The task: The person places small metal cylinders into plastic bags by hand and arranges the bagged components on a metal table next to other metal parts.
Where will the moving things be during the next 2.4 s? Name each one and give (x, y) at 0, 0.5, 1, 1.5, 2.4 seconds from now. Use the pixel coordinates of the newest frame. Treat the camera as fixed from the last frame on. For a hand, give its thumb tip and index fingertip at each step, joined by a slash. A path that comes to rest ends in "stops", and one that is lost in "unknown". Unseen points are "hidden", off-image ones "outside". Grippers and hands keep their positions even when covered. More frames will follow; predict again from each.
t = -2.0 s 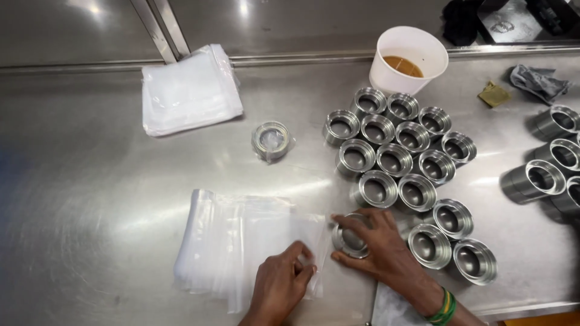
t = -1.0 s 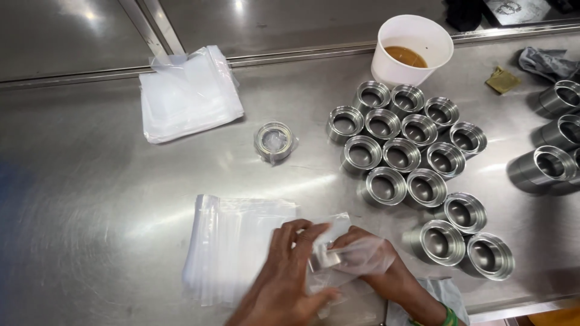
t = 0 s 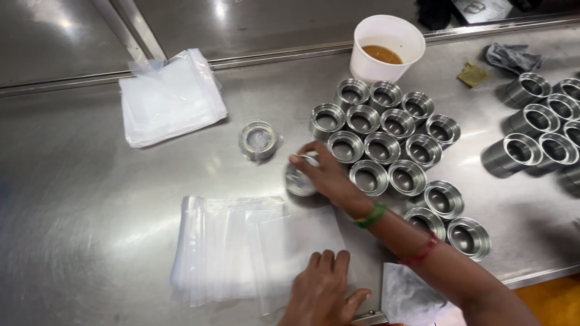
metal cylinder: (304, 175) (274, 162) stops
metal cylinder: (423, 225) (423, 225) (423, 225) (363, 264) (334, 251)
clear plastic bag: (304, 245) (312, 251) (316, 247) (312, 246) (349, 254)
left hand: (363, 287)/(344, 258) (332, 277)/(321, 278) (330, 259)/(323, 263) (328, 263)/(328, 263) (325, 271)/(327, 236)
right hand: (292, 158)/(301, 156) (408, 241)/(436, 210) (381, 241)/(425, 200) (369, 281)/(357, 226) (349, 262)/(347, 259)

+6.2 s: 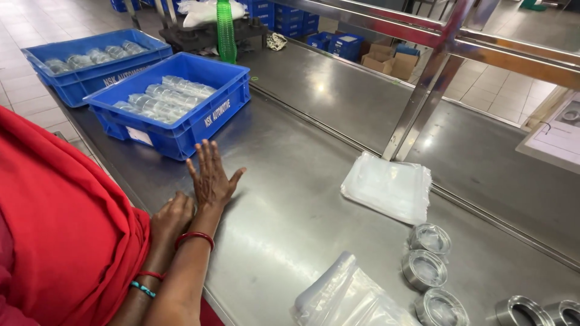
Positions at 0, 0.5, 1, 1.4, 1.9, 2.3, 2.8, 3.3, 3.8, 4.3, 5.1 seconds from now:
left hand: (244, 167)/(211, 142) (245, 159)/(214, 148) outside outside outside outside outside outside outside outside outside

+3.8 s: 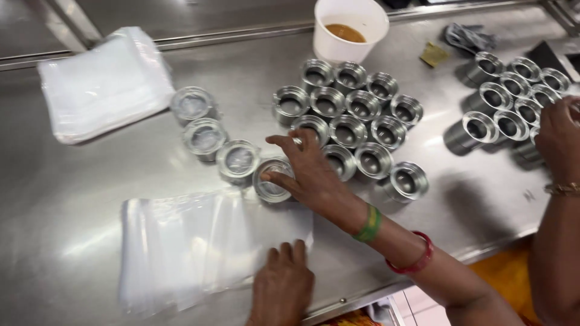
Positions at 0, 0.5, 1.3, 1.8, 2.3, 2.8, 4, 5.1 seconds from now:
metal cylinder: (274, 179) (224, 130) stops
metal cylinder: (407, 181) (407, 181) (397, 172) (309, 260) (268, 261) (304, 239) (233, 94) (233, 94)
metal cylinder: (310, 130) (310, 130) (310, 130) (310, 130) (310, 130) (310, 130) (299, 137) (246, 249)
grey cloth: hidden (372, 297) (451, 219) stops
clear plastic bag: (281, 231) (275, 226) (280, 232) (274, 237) (277, 252) (312, 243) hidden hidden
clear plastic bag: hidden hidden hidden hidden hidden hidden (252, 238) (268, 241)
left hand: (305, 274)/(299, 251) (290, 257)/(281, 257) (304, 259)/(298, 256) (282, 257)/(280, 253) (324, 262)/(320, 259) (309, 261)/(294, 233) (274, 256)/(262, 258) (304, 250)/(297, 253)
right hand: (270, 176)/(277, 144) (370, 309)/(377, 296) (377, 196)/(407, 151) (306, 277)/(308, 226) (302, 266)/(304, 235) (326, 263)/(319, 252) (278, 158)/(297, 112) (282, 256)/(283, 220)

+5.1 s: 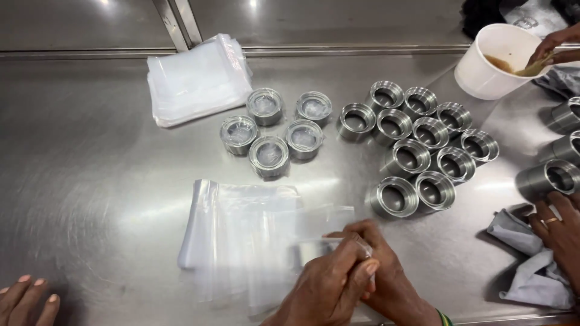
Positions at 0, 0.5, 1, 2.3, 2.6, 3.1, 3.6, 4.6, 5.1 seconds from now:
metal cylinder: (315, 253) (345, 247) (338, 187) (302, 135) stops
metal cylinder: (396, 197) (396, 197) (396, 197) (316, 250) (354, 258) (379, 252) (320, 182) (305, 168) (305, 168)
metal cylinder: (434, 191) (434, 191) (434, 191) (434, 191) (434, 191) (434, 191) (434, 191) (400, 248) (366, 257)
clear plastic bag: (326, 251) (349, 251) (338, 187) hidden hidden hidden hidden hidden hidden
clear plastic bag: hidden hidden (326, 254) (324, 252) (377, 259) (378, 256) (320, 182) hidden hidden
clear plastic bag: hidden hidden hidden hidden hidden hidden (311, 238) (324, 240) (335, 252)
left hand: (366, 266)/(358, 268) (351, 263)/(331, 236) (323, 284)/(323, 267) (362, 265)/(356, 263) (358, 282)/(350, 242) (386, 285)/(367, 246) (338, 267)/(336, 253) (337, 250)/(331, 258) (355, 257)/(349, 260)
right hand: (335, 270)/(341, 234) (356, 272)/(352, 255) (331, 168)/(336, 161) (346, 278)/(345, 236) (370, 271)/(368, 264) (371, 271)/(383, 238) (311, 163)/(324, 150) (379, 254)/(403, 216) (350, 263)/(360, 234)

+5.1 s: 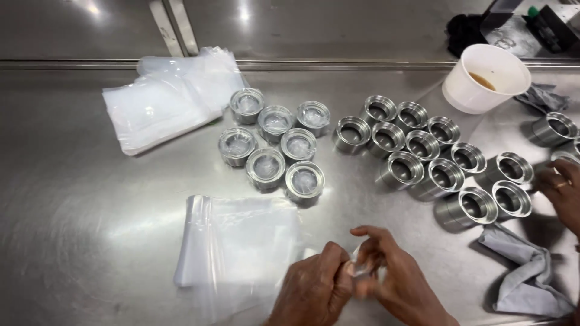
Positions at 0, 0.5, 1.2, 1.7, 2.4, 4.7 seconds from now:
metal cylinder: (362, 263) (345, 250) (363, 211) (348, 175) (155, 83) (187, 89)
stack of whitish plastic bags: (169, 104) (169, 104) (169, 104) (173, 95) (181, 94) (193, 95)
clear plastic bag: (331, 258) (359, 261) (367, 214) (353, 179) (159, 85) hidden
left hand: (350, 263)/(345, 266) (333, 268)/(327, 245) (237, 90)/(202, 62) (163, 61)/(145, 41) (147, 109)/(118, 103) (253, 165)/(232, 138)
right hand: (346, 269)/(355, 239) (355, 269)/(358, 271) (363, 203)/(366, 200) (344, 171)/(353, 166) (149, 74)/(164, 71) (413, 246)/(410, 214)

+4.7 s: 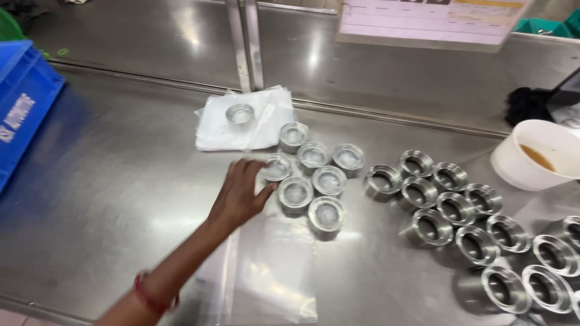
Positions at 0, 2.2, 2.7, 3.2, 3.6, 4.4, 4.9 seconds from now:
bagged metal cylinder: (294, 137) (294, 137) (193, 180) (133, 176) stops
metal cylinder: (275, 169) (95, 188) stops
metal cylinder: (295, 194) (295, 194) (167, 209) (107, 219) stops
metal cylinder: (314, 157) (313, 192) (220, 168) (169, 166) stops
metal cylinder: (348, 159) (348, 159) (348, 159) (348, 159) (319, 168) (213, 202) (213, 202)
metal cylinder: (329, 182) (336, 219) (226, 195) (182, 189) stops
metal cylinder: (326, 216) (305, 228) (202, 204) (146, 201) stops
metal cylinder: (382, 182) (382, 182) (382, 182) (382, 182) (382, 182) (356, 170) (365, 272)
stack of clear plastic bags: (263, 276) hidden hidden (281, 282) (277, 287) (260, 293) (260, 293)
right hand: (419, 304)/(420, 269) (316, 256)/(304, 199) (207, 229)/(200, 185) (256, 156)/(259, 142) (303, 183)/(311, 157) (333, 177)/(348, 157) (346, 291)/(352, 249)

